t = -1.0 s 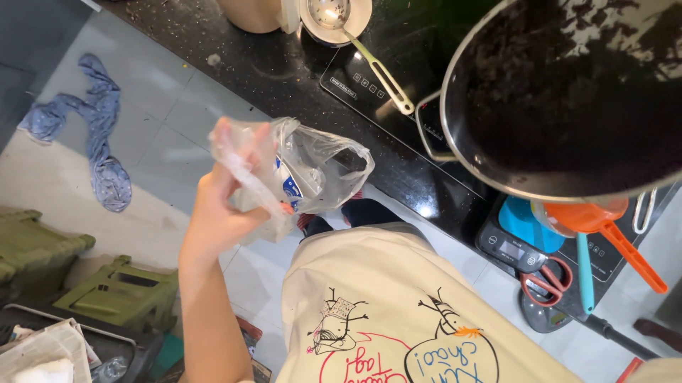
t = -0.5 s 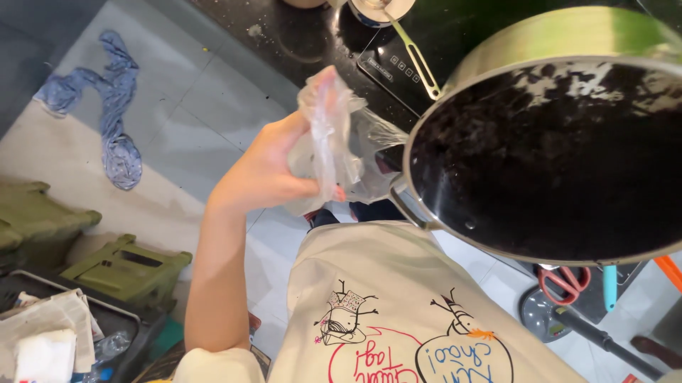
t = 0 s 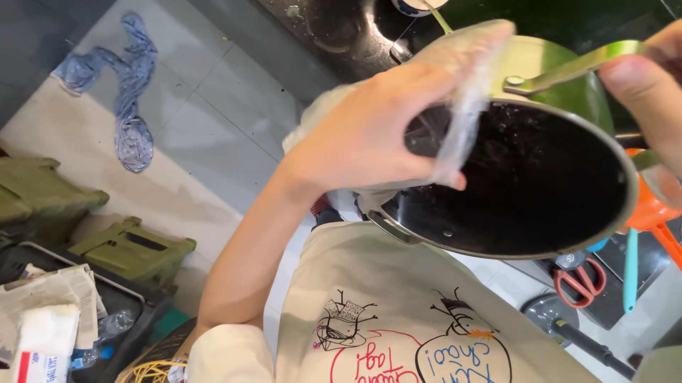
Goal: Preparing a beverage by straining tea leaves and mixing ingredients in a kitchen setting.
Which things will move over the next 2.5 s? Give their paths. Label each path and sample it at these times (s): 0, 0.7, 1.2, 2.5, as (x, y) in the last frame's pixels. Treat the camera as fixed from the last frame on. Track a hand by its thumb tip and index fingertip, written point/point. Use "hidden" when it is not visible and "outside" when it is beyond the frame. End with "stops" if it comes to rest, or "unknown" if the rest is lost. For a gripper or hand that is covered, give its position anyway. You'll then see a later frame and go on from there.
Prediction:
clear plastic trash bag: (410, 96) (371, 81) (386, 80) (366, 148)
steel pot with tea leaves: (511, 154) (476, 172) (468, 158) (587, 69)
left hand: (458, 187)/(476, 85) (523, 151)/(511, 88) (434, 135)/(434, 36) (360, 182)/(321, 98)
right hand: (631, 65)/(615, 80) (526, 66)/(543, 81) (586, 129)/(587, 158) outside

